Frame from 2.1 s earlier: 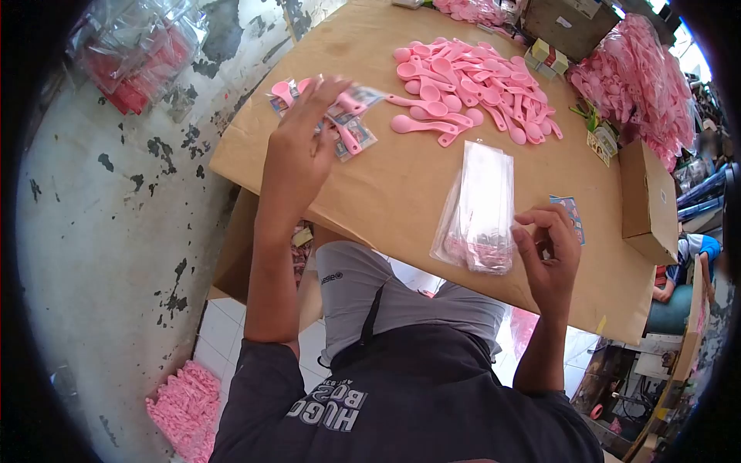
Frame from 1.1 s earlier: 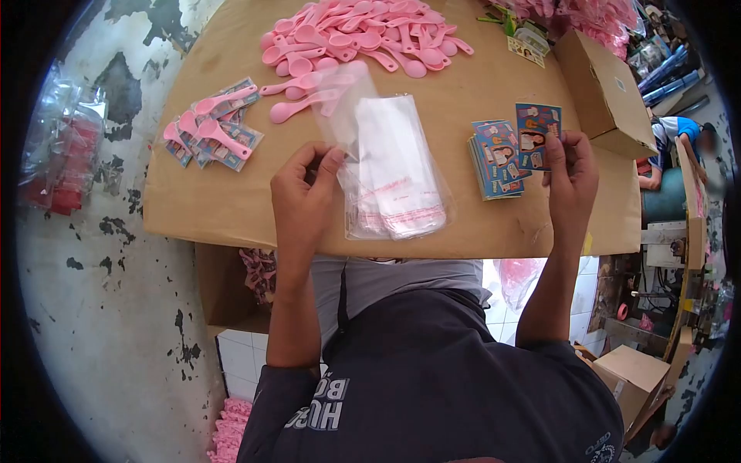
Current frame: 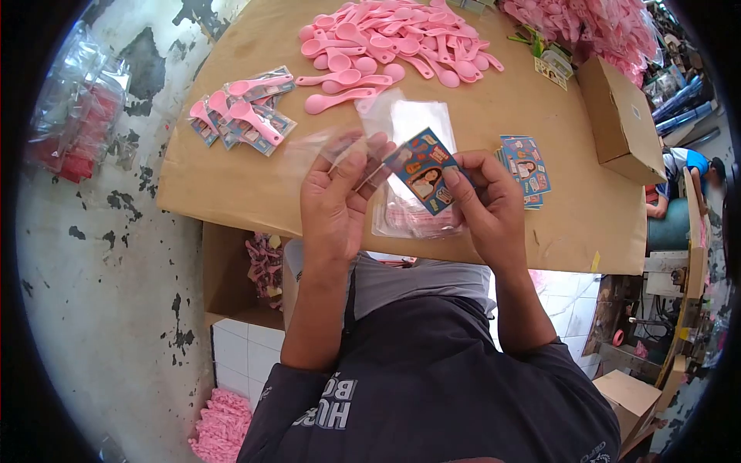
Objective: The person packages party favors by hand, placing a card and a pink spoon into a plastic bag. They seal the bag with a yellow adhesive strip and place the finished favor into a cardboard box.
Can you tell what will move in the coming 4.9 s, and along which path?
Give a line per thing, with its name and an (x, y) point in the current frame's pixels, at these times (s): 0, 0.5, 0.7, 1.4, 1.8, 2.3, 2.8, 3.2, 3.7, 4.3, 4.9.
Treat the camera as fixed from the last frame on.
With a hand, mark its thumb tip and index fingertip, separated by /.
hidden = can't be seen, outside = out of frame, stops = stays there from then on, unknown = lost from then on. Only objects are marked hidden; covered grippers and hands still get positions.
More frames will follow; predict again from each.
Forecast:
blue picture card: (425, 170) (430, 189) (416, 193) (403, 165) (386, 182) (350, 184) (237, 136) (187, 167) (213, 160) (288, 122) (453, 182)
clear plastic bag: (342, 160) (370, 170) (368, 173) (403, 160) (392, 173) (392, 195) (268, 145) (218, 172) (254, 155) (308, 122) (430, 180)
pink plastic spoon: (355, 82) (355, 82) (355, 82) (355, 82) (355, 82) (355, 82) (355, 82) (352, 82) (444, 90) (405, 198) (422, 156)
left hand: (355, 151)/(357, 128) (389, 163)/(392, 142) (379, 163)/(381, 140) (420, 181)/(424, 160) (405, 181)/(395, 136) (365, 159)/(368, 109) (277, 107)/(260, 85) (218, 203)/(228, 118) (191, 162)/(250, 105) (232, 91)/(300, 55) (415, 130)/(447, 115)
right hand: (452, 170)/(446, 164) (447, 184)/(443, 174) (448, 183)/(451, 178) (445, 181)/(451, 176) (433, 180)/(429, 169) (406, 190)/(424, 189) (453, 101)/(453, 93) (374, 77)/(366, 65) (475, 114)/(470, 97) (443, 233)/(436, 215) (473, 210)/(499, 180)

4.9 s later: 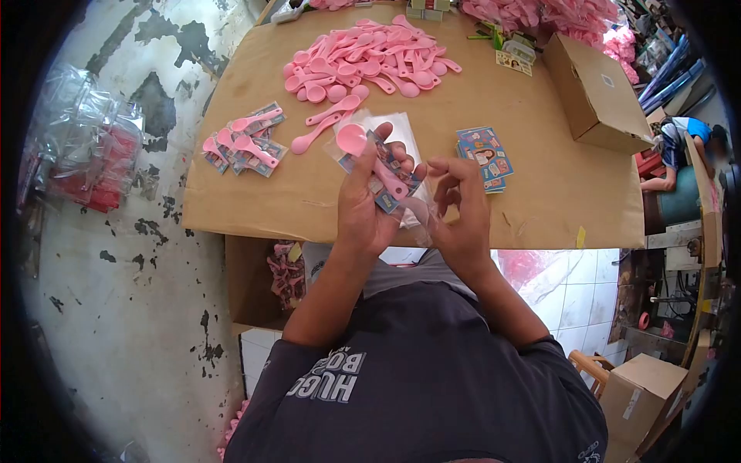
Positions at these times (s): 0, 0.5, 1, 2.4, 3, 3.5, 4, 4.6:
blue picture card: (384, 176) (406, 183) (399, 187) (399, 184) (408, 186) (267, 145) stops
clear plastic bag: (384, 179) (407, 188) (400, 177) (399, 184) (406, 187) (267, 145) stops
pink plastic spoon: (373, 161) (404, 165) (391, 218) (395, 211) (313, 165) (266, 139) stops
clear plastic bag: hidden hidden hidden hidden hidden (383, 166) (384, 163) (356, 161)
left hand: (357, 143)/(385, 125) (397, 139)/(423, 129) (396, 158)/(398, 131) (372, 158)/(378, 143) (382, 172)/(381, 145) (249, 149)/(257, 123) (363, 160)/(350, 162) (338, 151)/(340, 153)
right hand: (415, 197)/(431, 169) (433, 189)/(414, 179) (423, 154)/(436, 118) (417, 151)/(409, 147) (411, 162)/(418, 129) (472, 139)/(480, 129) (497, 149)/(508, 155) (477, 142)/(468, 139)

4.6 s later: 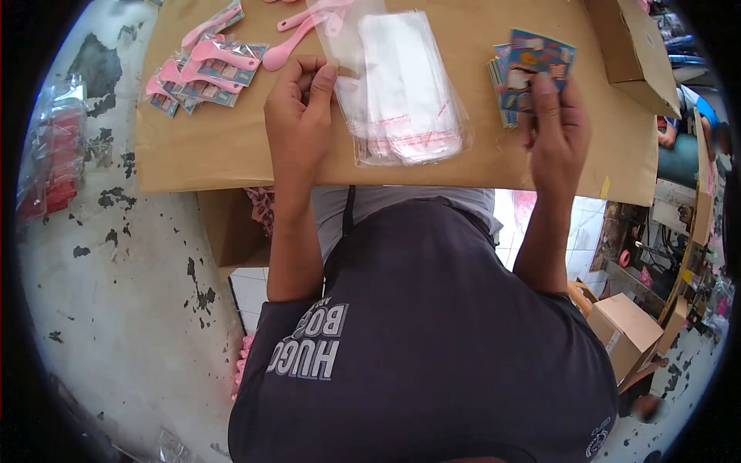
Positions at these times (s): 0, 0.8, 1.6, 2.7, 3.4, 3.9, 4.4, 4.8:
blue picture card: (537, 72) (466, 70) (418, 89) (381, 82) (348, 88) (216, 140) (242, 136) (181, 140)
clear plastic bag: (361, 75) (392, 74) (349, 78) (379, 82) (377, 104) (237, 133) (257, 131) (210, 130)
pink plastic spoon: (310, 14) (310, 14) (310, 14) (310, 14) (310, 14) (310, 14) outside (376, 27)
left hand: (332, 61)/(333, 64) (368, 75)/(366, 77) (345, 59)/(349, 40) (397, 73)/(385, 34) (378, 58)/(370, 3) (193, 108)/(209, 80) (219, 102)/(241, 72) (168, 123)/(177, 95)
right hand: (545, 73)/(527, 64) (473, 69)/(458, 66) (429, 98)/(421, 97) (424, 87)/(414, 77) (413, 98)/(440, 95) (316, 27)/(310, 12) (280, 18)/(267, 15) (422, 3)/outside

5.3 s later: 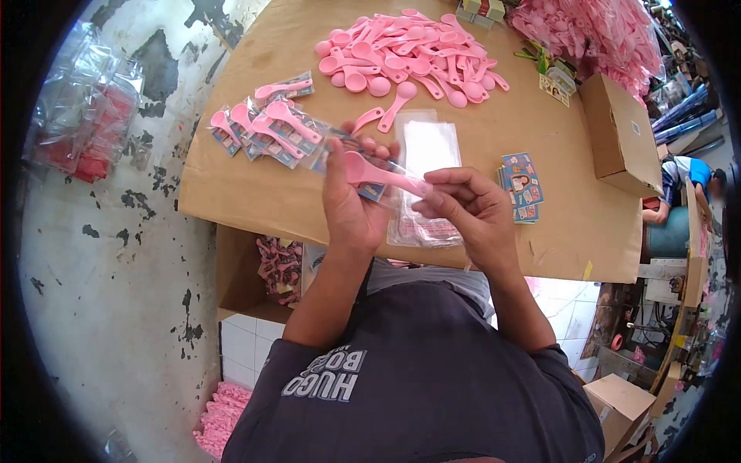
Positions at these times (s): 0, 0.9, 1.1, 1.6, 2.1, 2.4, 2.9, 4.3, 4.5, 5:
blue picture card: (357, 171) (408, 193) (432, 207) (435, 213) (441, 233) (444, 230) (440, 214) (455, 207) (405, 166) (291, 123)
clear plastic bag: (365, 176) (414, 211) (448, 229) (440, 198) (443, 219) (447, 225) (440, 212) (455, 207) (400, 165) (289, 121)
pink plastic spoon: (384, 176) (404, 183) (427, 194) hidden hidden hidden hidden (459, 186) (389, 154) (284, 118)
left hand: (322, 140)/(343, 123) (399, 153)/(439, 145) (394, 152)/(428, 142) (448, 180)/(446, 149) (457, 210)/(454, 156) (458, 209)/(455, 166) (444, 184)/(448, 170) (439, 210)/(450, 184) (382, 176)/(389, 151) (293, 155)/(286, 127)
right hand: (433, 192)/(429, 176) (448, 206)/(420, 193) (449, 210)/(436, 191) (475, 182)/(495, 152) (472, 170)/(474, 155) (509, 157)/(516, 150) (487, 186)/(479, 177) (477, 196)/(496, 167) (455, 192)/(473, 165) (434, 207)/(441, 190)

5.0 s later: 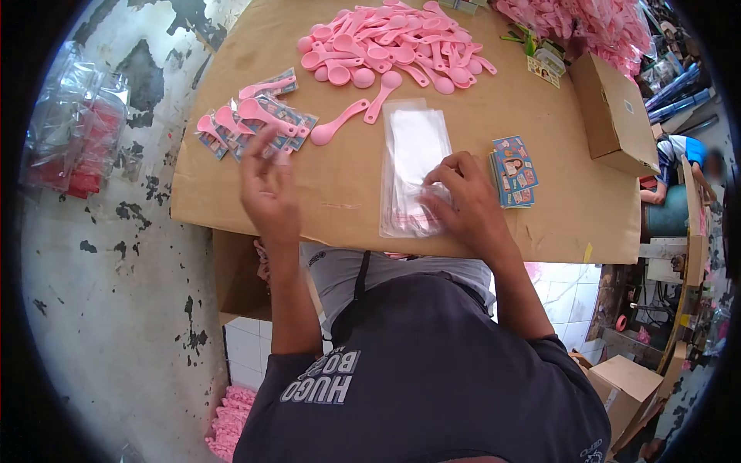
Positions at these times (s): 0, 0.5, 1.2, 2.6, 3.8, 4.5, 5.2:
blue picture card: (515, 163) (515, 163) (515, 163) (515, 163) (515, 163) (517, 161) (477, 182)
clear plastic bag: (415, 168) (424, 167) (413, 168) (421, 167) (395, 164) (370, 145) (411, 141)
left hand: (278, 153)/(269, 126) (411, 159)/(413, 177) (397, 162)/(400, 167) (407, 163)/(405, 167) (393, 170)/(393, 168) (358, 145)/(362, 132) (407, 140)/(410, 121)
right hand: (426, 197)/(431, 178) (449, 180)/(450, 172) (451, 225)/(456, 193) (483, 270)/(490, 228) (440, 228)/(443, 191) (524, 168)/(537, 165) (491, 188)/(483, 185)

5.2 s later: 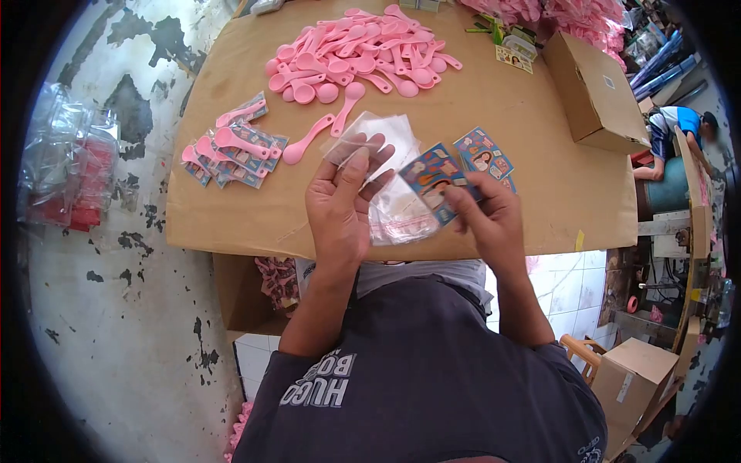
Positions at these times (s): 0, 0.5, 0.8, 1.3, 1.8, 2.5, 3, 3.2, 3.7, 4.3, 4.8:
blue picture card: (440, 183) (420, 189) (426, 184) (423, 190) (406, 163) (393, 200) (361, 190) (292, 192) (266, 224) (259, 207) (295, 173)
clear plastic bag: (361, 153) (369, 156) (372, 153) (383, 169) (402, 163) (400, 206) (367, 194) (299, 197) (269, 228) (263, 211) (296, 174)
pink plastic spoon: (348, 108) (348, 108) (348, 108) (348, 108) (348, 108) (348, 108) (348, 108) (348, 108) (337, 114) (387, 104) (397, 199)
left hand: (357, 152)/(362, 132) (380, 161)/(383, 140) (374, 152)/(377, 132) (388, 162)/(391, 142) (413, 176)/(405, 147) (384, 170)/(348, 113) (368, 165)/(352, 119) (270, 171)/(273, 148) (230, 208)/(236, 181) (218, 196)/(227, 165) (245, 160)/(262, 126)
right hand: (452, 188)/(446, 185) (432, 192)/(425, 192) (439, 189)/(432, 192) (437, 195)/(431, 194) (448, 175)/(450, 169) (411, 204)/(417, 208) (406, 209)/(419, 189) (385, 218)/(378, 210) (345, 109)/(325, 110) (398, 88)/(385, 79) (442, 183)/(448, 176)

